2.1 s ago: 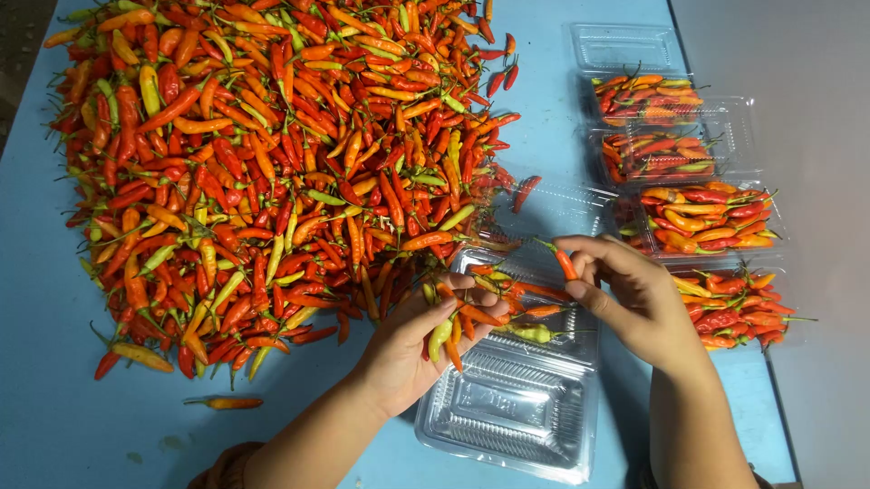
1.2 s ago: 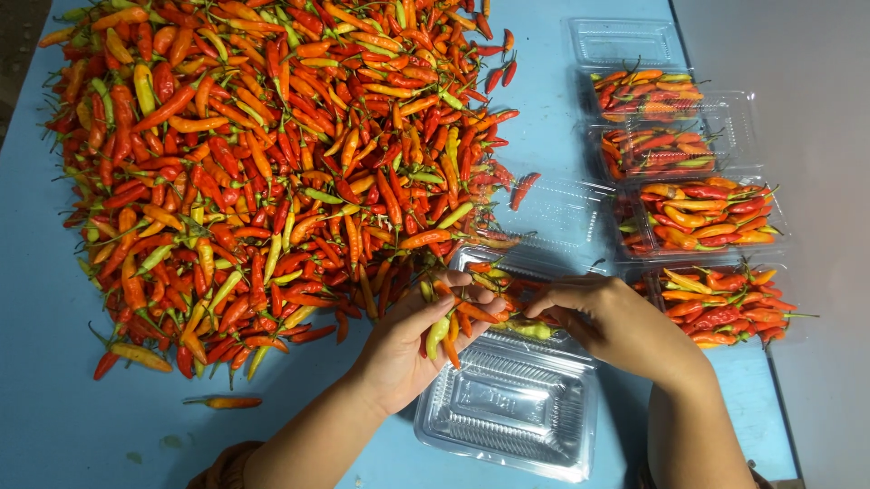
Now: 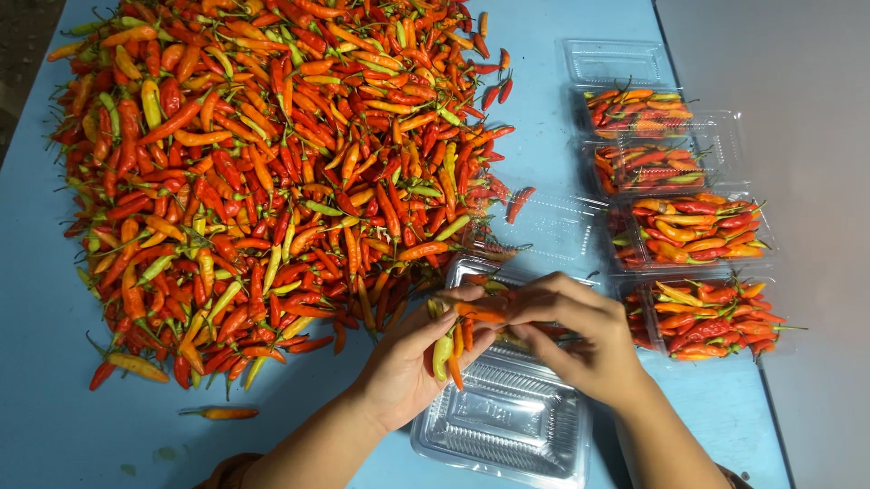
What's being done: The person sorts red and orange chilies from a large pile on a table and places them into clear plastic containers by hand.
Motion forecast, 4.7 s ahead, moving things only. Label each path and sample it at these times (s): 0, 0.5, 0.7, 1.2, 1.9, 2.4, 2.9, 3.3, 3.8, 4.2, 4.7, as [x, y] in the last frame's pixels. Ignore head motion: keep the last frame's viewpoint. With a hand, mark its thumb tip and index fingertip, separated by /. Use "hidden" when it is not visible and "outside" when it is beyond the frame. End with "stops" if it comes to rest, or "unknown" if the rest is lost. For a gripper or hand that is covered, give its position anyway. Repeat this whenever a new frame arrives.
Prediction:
red-orange chili: [484, 315] [482, 315] [485, 315] [548, 297] [533, 312] [530, 312] [530, 312] [534, 312] [535, 312] hidden hidden
plump pale green chili: [442, 355] [441, 357] [444, 360] [437, 354] [426, 342] [426, 341] [425, 340] [425, 340] [425, 341] [434, 338] [454, 341]
slender orange chili: [454, 371] [452, 373] [454, 376] [448, 369] [440, 356] [438, 353] [437, 354] [438, 354] [438, 353] [450, 359] [466, 373]
small orange chili: [468, 334] [468, 332] [473, 333] [466, 324] [452, 313] [452, 311] [450, 312] [451, 312] [449, 311] [450, 323] hidden
left hand: [454, 314]/[476, 295] [454, 316]/[479, 285] [461, 323]/[485, 290] [453, 313]/[484, 280] [439, 302]/[469, 268] [438, 300]/[469, 267] [436, 299]/[467, 266] [437, 300]/[468, 267] [435, 298]/[467, 264] [422, 289]/[457, 265] [437, 306]/[468, 292]
right hand: [518, 329]/[512, 322] [498, 343]/[497, 321] [498, 335]/[491, 312] [549, 300]/[548, 297] [542, 321]/[548, 312] [546, 318]/[546, 316] [553, 321]/[542, 319] [567, 321]/[559, 322] [576, 287]/[558, 283] [479, 384]/[455, 348] [467, 375]/[450, 351]

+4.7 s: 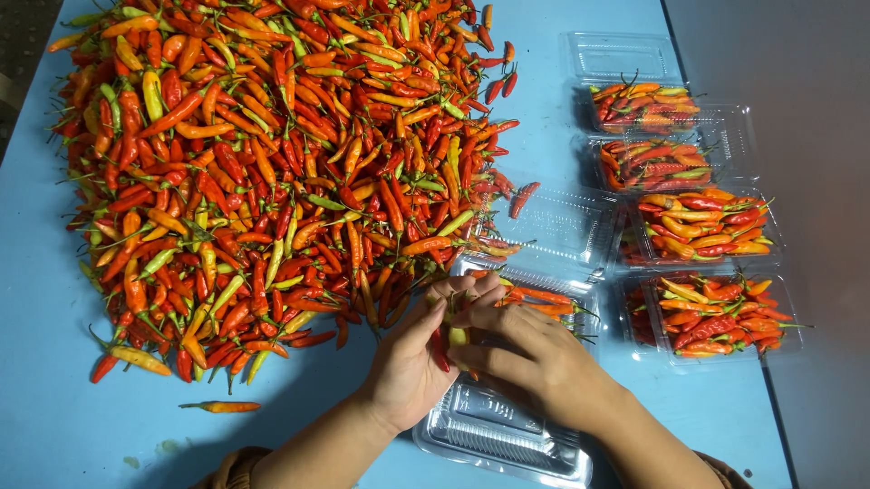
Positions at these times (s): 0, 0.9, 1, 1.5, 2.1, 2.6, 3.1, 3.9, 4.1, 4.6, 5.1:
plump pale green chili: [458, 337] [534, 341] [551, 330] [611, 281] hidden hidden hidden hidden hidden [641, 343] [624, 322]
slender orange chili: [470, 369] [501, 342] [514, 336] [587, 285] [530, 321] [536, 342] [535, 342] [543, 345] [543, 345] [557, 337] [545, 328]
left hand: [441, 302]/[472, 287] [446, 306]/[464, 294] [446, 306]/[463, 294] [437, 298]/[457, 292] stops
right hand: [471, 371]/[455, 346] [504, 356]/[504, 337] [525, 347]/[527, 329] [583, 282]/[569, 267] [532, 333]/[529, 318] [542, 348]/[535, 340] [543, 347]/[537, 340] [592, 348]/[578, 334] [617, 357]/[592, 347] [601, 363]/[603, 368] [576, 335]/[582, 336]

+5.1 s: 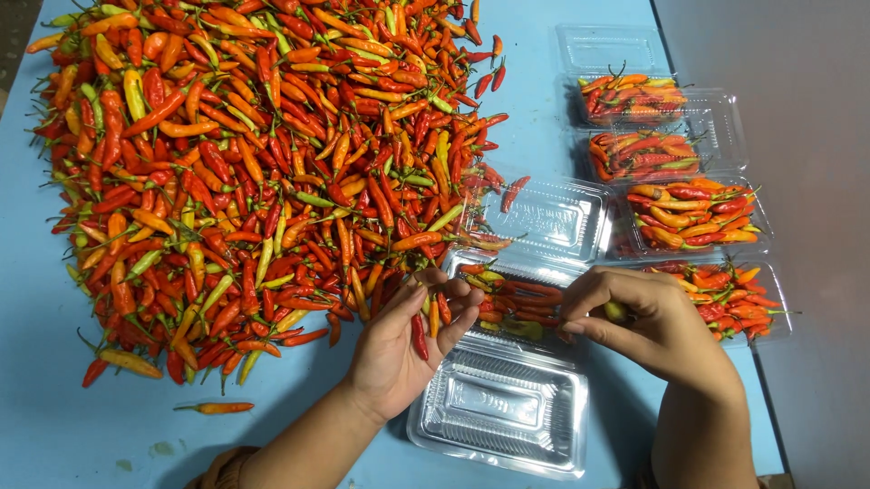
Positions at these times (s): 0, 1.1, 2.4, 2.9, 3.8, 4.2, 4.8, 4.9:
plump pale green chili: [614, 311] hidden [571, 327] [552, 323] [551, 327] hidden hidden hidden
slender orange chili: [537, 319] [521, 333] [543, 341] stops
small orange chili: [443, 308] [444, 308] [444, 307] [444, 307] [446, 308] [462, 319] [466, 346] [467, 346]
small yellow-green chili: [434, 316] [433, 316] [434, 316] [433, 315] [436, 316] [442, 306] [454, 316] [453, 316]
small deep red chili: [419, 336] [420, 335] [420, 335] [419, 336] [421, 337] [433, 344] [439, 352] [440, 351]
left hand: [421, 288]/[444, 283] [424, 290]/[443, 282] [424, 290]/[443, 282] [423, 290]/[442, 282] [423, 288]/[445, 279] [434, 293]/[472, 263] [442, 303]/[481, 271] [442, 301]/[481, 271]
right hand: [568, 326]/[573, 326] [537, 336]/[528, 333] [566, 338]/[553, 332] [543, 337]/[544, 320] [553, 317]/[538, 307] [497, 344]/[472, 320] [489, 349]/[469, 337] [487, 348]/[467, 339]

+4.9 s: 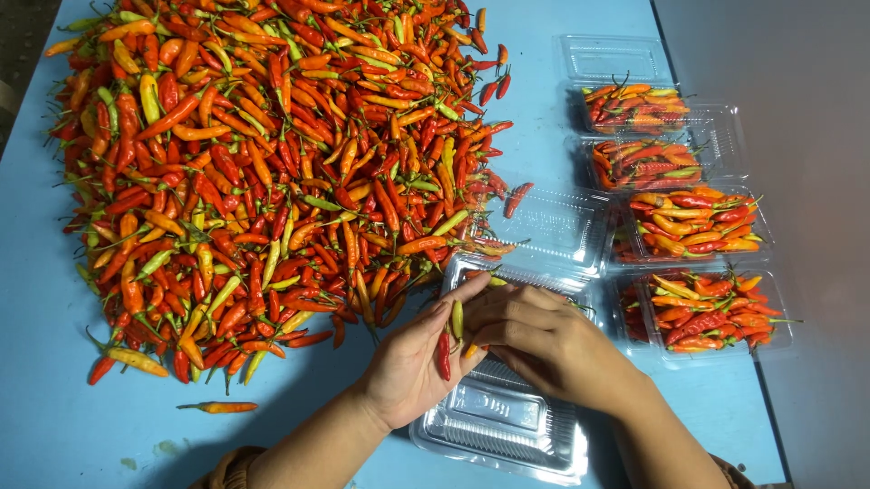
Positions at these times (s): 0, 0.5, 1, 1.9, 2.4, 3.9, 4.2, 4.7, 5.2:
small orange chili: [470, 349] [482, 333] [560, 280] [539, 307] hidden hidden hidden hidden hidden
small yellow-green chili: [457, 319] [456, 318] [442, 302] [440, 303] [439, 302] [459, 323] [473, 336] [553, 281] [548, 289]
small deep red chili: [443, 355] [442, 353] [429, 338] [427, 338] [426, 338] [440, 350] [444, 357] [430, 340] [431, 339]
left hand: [446, 305]/[484, 276] [448, 304]/[489, 275] [433, 292]/[470, 259] [432, 292]/[467, 257] [429, 293]/[467, 258] [438, 303]/[477, 269] [446, 303]/[493, 276] [431, 295]/[471, 259] [419, 293]/[467, 258]
right hand: [490, 351]/[470, 342] [491, 349]/[477, 327] [567, 293]/[557, 274] [552, 313]/[548, 309] [574, 311]/[570, 308] [481, 353]/[453, 325] [489, 344]/[465, 324] [560, 289]/[559, 280] [555, 307]/[542, 292]

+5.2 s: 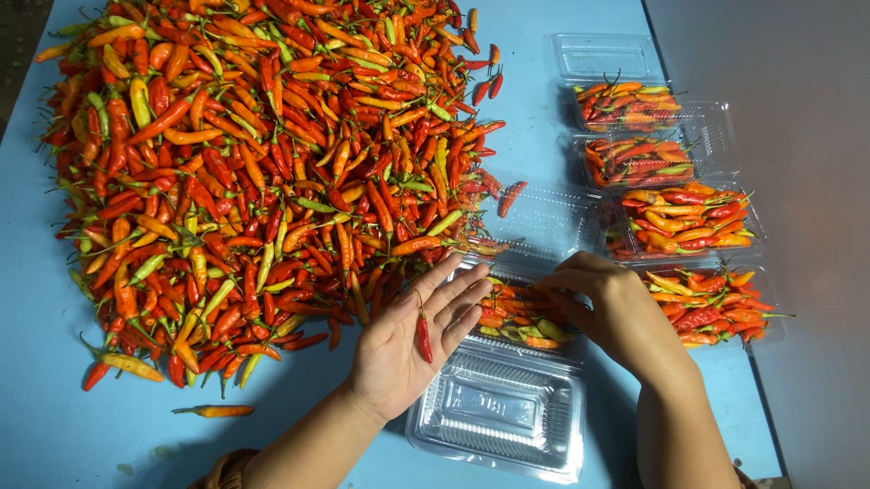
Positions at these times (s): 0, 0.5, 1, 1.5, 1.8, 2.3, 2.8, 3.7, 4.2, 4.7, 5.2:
small deep red chili: [424, 338] [426, 340] [440, 335] [550, 283] [536, 294] [537, 304] hidden hidden hidden hidden hidden
left hand: [411, 292]/[459, 256] [407, 291]/[455, 253] [412, 306]/[459, 260] [416, 297]/[460, 270] [418, 304]/[455, 275] [410, 298]/[447, 272] [407, 287]/[429, 256] [263, 293]/[247, 224] [220, 286]/[230, 256] [233, 280]/[245, 259] [227, 282]/[252, 260]
right hand: [549, 304]/[536, 289] [499, 332]/[484, 312] [453, 380]/[450, 355] [560, 295]/[556, 280] [544, 309]/[542, 304] [547, 315]/[542, 311] [540, 313]/[522, 301] [411, 344]/[378, 320] [314, 356]/[293, 286] [328, 326]/[308, 286] [346, 317]/[319, 290]

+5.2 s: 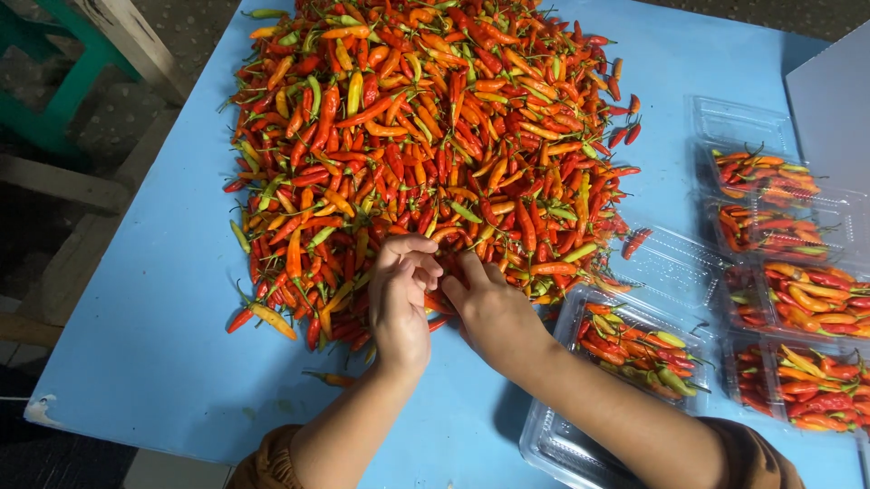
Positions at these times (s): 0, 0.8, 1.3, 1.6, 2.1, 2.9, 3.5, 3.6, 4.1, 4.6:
handful of orange and red chilies: [462, 276] [575, 280] [623, 335] [638, 344] [643, 342] [638, 327] [623, 290] [610, 287] stops
slim red chili: hidden hidden hidden hidden hidden hidden [709, 328] [687, 329] [663, 335] [662, 336]
short red-orange chili: hidden hidden hidden hidden hidden hidden [570, 277] [561, 274] [563, 341] [586, 403]
left hand: [406, 264]/[430, 249] [419, 261]/[453, 245] [541, 282]/[600, 277] [585, 293]/[621, 299] [594, 300]/[630, 306] [596, 297]/[637, 305] [580, 277]/[612, 269] [569, 271]/[599, 261] [563, 271]/[593, 261] [559, 269]/[592, 257]
right hand: [468, 319]/[452, 288] [552, 274]/[549, 248] [582, 306]/[573, 295] [598, 318]/[590, 308] [643, 315]/[625, 297] [651, 288]/[629, 273] [695, 334]/[704, 327] [685, 338]/[693, 328] [675, 343]/[675, 341] [680, 351]/[679, 344]

